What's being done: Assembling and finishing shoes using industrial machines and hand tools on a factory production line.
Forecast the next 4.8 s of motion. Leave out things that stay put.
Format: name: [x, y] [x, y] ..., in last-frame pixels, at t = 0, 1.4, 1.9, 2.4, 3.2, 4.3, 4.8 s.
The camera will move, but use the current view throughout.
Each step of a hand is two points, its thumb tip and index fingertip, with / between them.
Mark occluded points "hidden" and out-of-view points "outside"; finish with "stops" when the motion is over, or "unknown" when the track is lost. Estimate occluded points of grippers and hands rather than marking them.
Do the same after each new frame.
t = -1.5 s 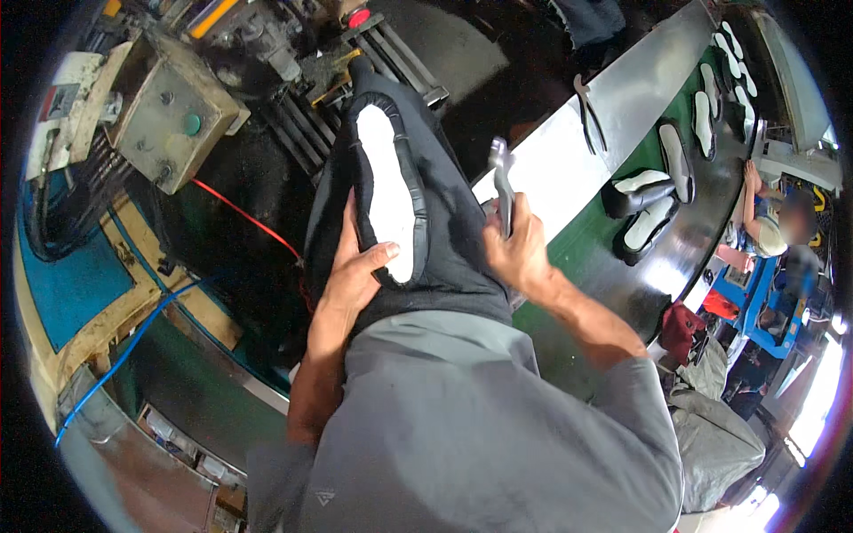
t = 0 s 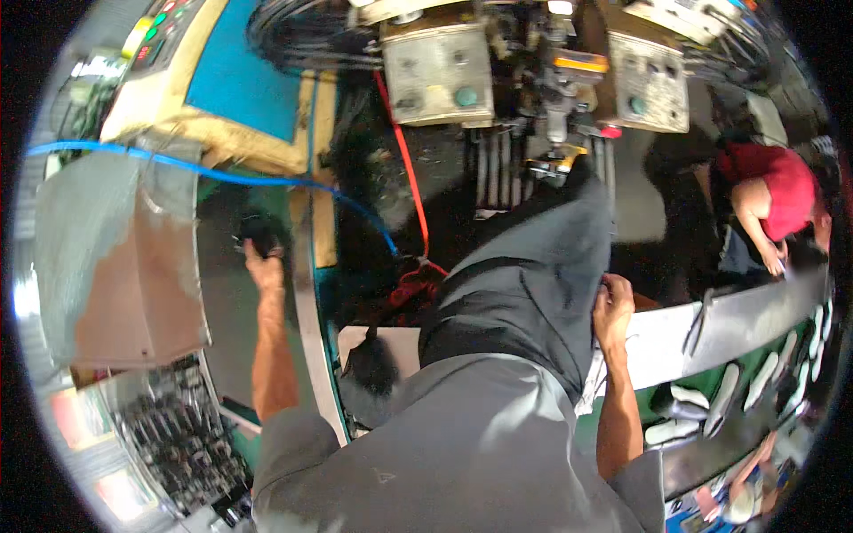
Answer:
black shoe with white insole: [259, 237] hidden hidden hidden [350, 264] stops
black shoe with white insole: [672, 432] [656, 448] [606, 448] [668, 340] [590, 313] [599, 308] [585, 308]
left hand: [276, 247]/[250, 234] [697, 428]/[701, 418] [609, 343]/[619, 337] [660, 276]/[665, 239] [613, 266]/[624, 236] [612, 271]/[630, 244] [614, 258]/[627, 242]
right hand: [600, 292]/[602, 277] [684, 438]/[671, 452] [620, 452]/[611, 452] [652, 398]/[665, 379] [593, 284]/[630, 245] [624, 295]/[639, 245] [595, 268]/[621, 238]

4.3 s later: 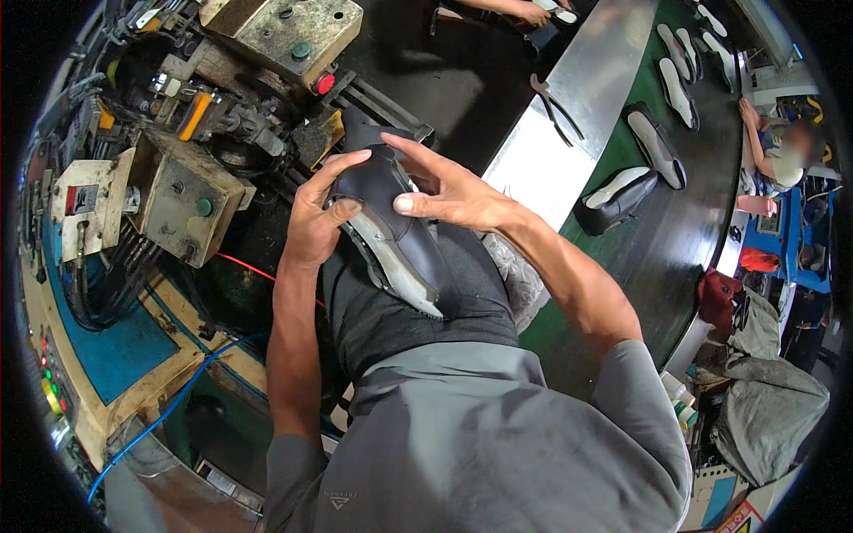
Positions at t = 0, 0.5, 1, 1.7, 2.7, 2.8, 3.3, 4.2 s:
black shoe with white insole: [393, 237] [402, 242] [420, 234] [413, 237] [408, 199] [407, 198] [388, 191] [153, 77]
left hand: [360, 202]/[367, 156] [377, 179]/[381, 150] [364, 191]/[371, 163] [376, 184]/[371, 155] [356, 154]/[342, 137] [355, 150]/[347, 134] [304, 165]/[308, 156] [113, 271]/[106, 261]
right hand: [395, 205]/[388, 140] [372, 204]/[380, 150] [394, 183]/[392, 150] [395, 182]/[384, 150] [431, 284]/[406, 240] [431, 284]/[405, 241] [433, 277]/[401, 230] [179, 132]/[156, 100]

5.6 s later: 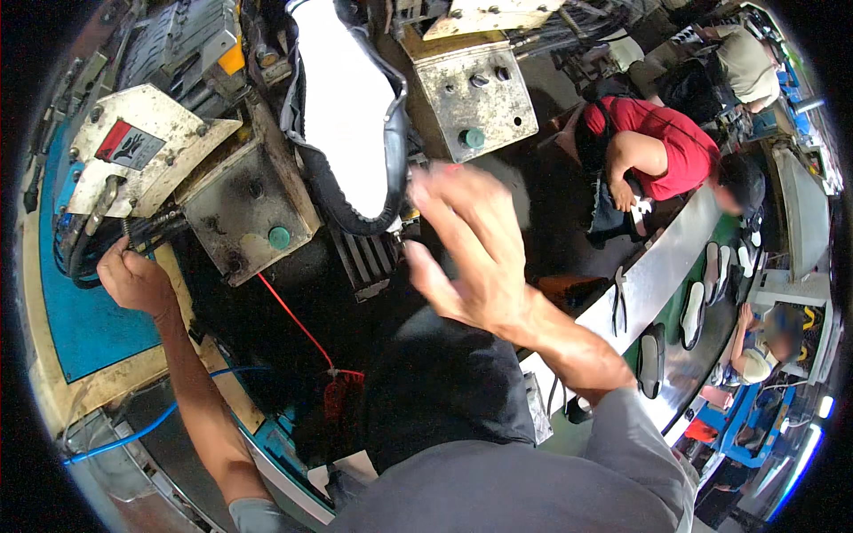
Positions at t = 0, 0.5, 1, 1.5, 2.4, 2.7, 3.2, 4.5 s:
black shoe with white insole: [346, 109] [341, 104] [331, 86] outside [309, 9] stops
left hand: [122, 253]/[123, 238] [130, 237]/[130, 225] [126, 243]/[126, 229] [127, 251]/[127, 239] [128, 239]/[127, 229] [128, 237]/[129, 228] [125, 246]/[127, 235] [125, 252]/[125, 239]
right hand: [402, 251]/[403, 195] [330, 207]/[322, 131] [313, 178]/[304, 105] [268, 67]/[276, 19] [411, 271]/[398, 238] [416, 307]/[411, 279] [410, 302]/[407, 275] [413, 298]/[413, 272]

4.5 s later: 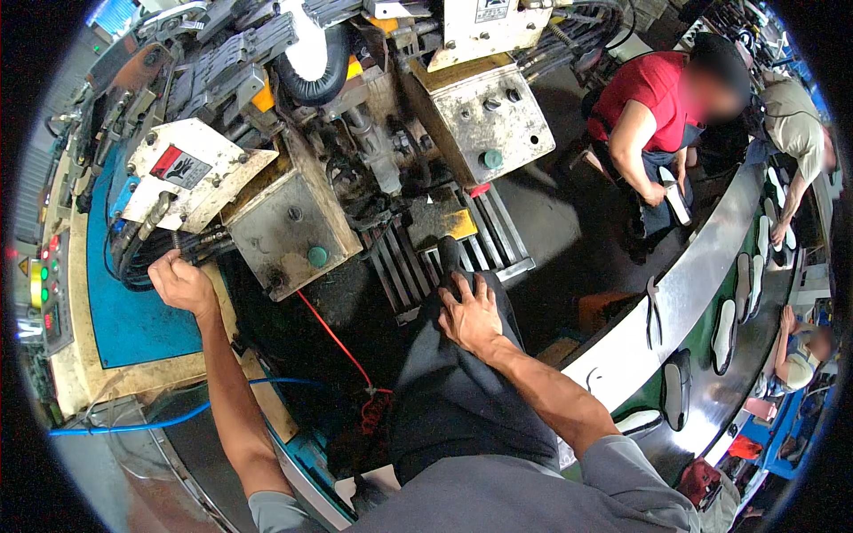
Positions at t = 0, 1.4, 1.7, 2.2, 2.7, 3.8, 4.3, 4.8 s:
silver lasting pliers: [593, 380] [598, 387] [594, 388] [605, 379] [579, 398] [503, 434] [497, 408] [565, 392]
black shoe with white insole: [312, 56] [312, 56] [312, 56] [357, 143] [537, 448] [485, 383] [481, 399] [497, 447]
left hand: [172, 261]/[173, 250] [200, 240]/[183, 221] [279, 138]/[293, 133] [304, 125]/[329, 116] [471, 387]/[436, 314] [483, 416]/[445, 360] [472, 422]/[443, 368] [510, 378]/[510, 337]
right hand: [445, 314]/[444, 289] [587, 380]/[607, 369] [577, 381]/[596, 369] [601, 375]/[600, 369] [554, 378]/[539, 386] [502, 443]/[511, 432] [504, 416]/[518, 415] [561, 403]/[559, 414]

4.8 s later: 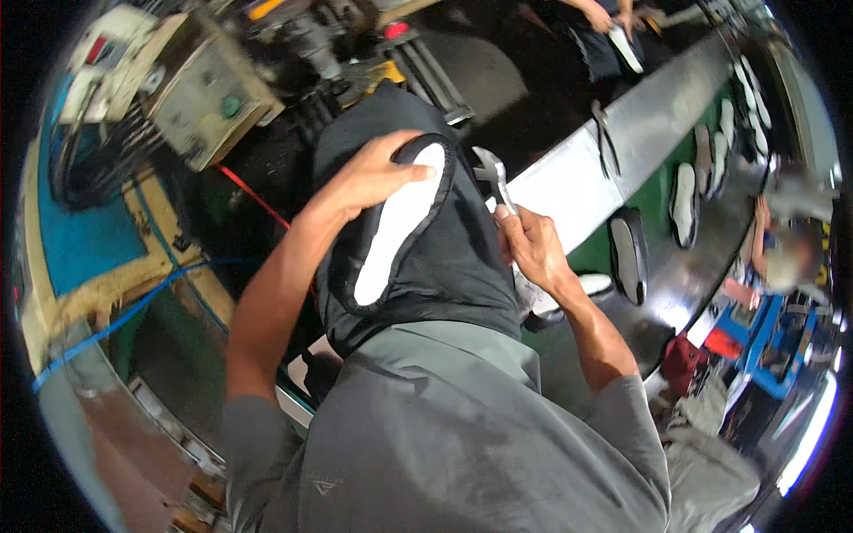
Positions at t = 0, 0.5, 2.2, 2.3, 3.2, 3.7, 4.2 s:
silver lasting pliers: [500, 191] [472, 197] [546, 191] [567, 200] stops
black shoe with white insole: [399, 223] [430, 215] [189, 369] [185, 364] [180, 356] [176, 348] [176, 348]
black shoe with white insole: [570, 296] [570, 296] [570, 296] [570, 296] [560, 313] [616, 213] [424, 210]
left hand: [429, 176]/[426, 136] [418, 252]/[399, 182] [202, 347]/[179, 338] [200, 341]/[180, 331] [339, 151]/[342, 131] [515, 168]/[526, 141] [416, 150]/[397, 116]
right hand: [500, 209]/[503, 231] [477, 233]/[492, 212] [542, 196]/[548, 198] [556, 199]/[561, 203] [582, 296]/[578, 305] [627, 234]/[635, 225] [430, 211]/[457, 169]

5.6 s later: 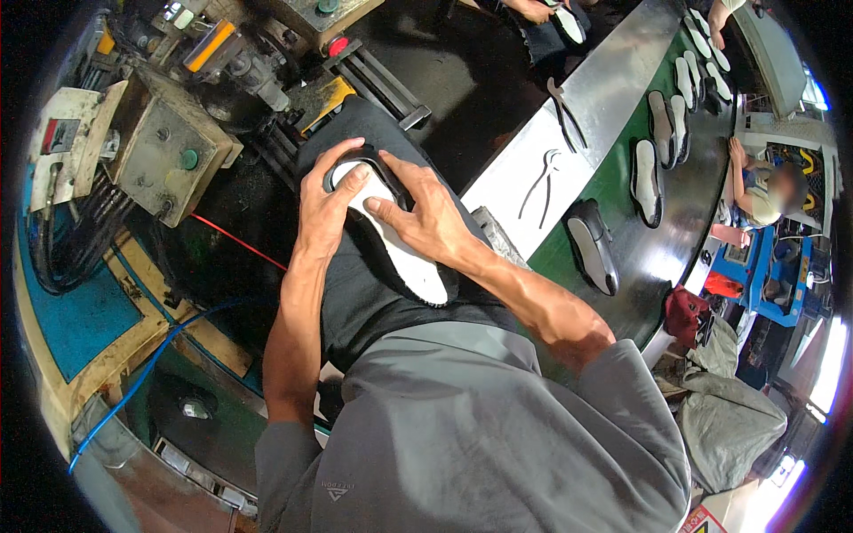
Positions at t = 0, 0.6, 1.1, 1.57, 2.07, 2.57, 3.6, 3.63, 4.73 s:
black shoe with white insole: [393, 231] [396, 236] [398, 237] [397, 238] [396, 237] [396, 184] outside outside outside
left hand: [365, 167]/[362, 145] [365, 171]/[369, 145] [364, 179]/[371, 145] [363, 179]/[369, 151] [363, 178]/[364, 152] [333, 139]/[333, 120] [294, 156]/[285, 147] stops
right hand: [375, 205]/[388, 155] [402, 215]/[392, 164] [391, 180]/[390, 151] [407, 199]/[396, 173] [389, 215]/[397, 179] [431, 261]/[399, 231] [202, 52]/[167, 20] [200, 49]/[165, 20] [151, 38]/[133, 8]

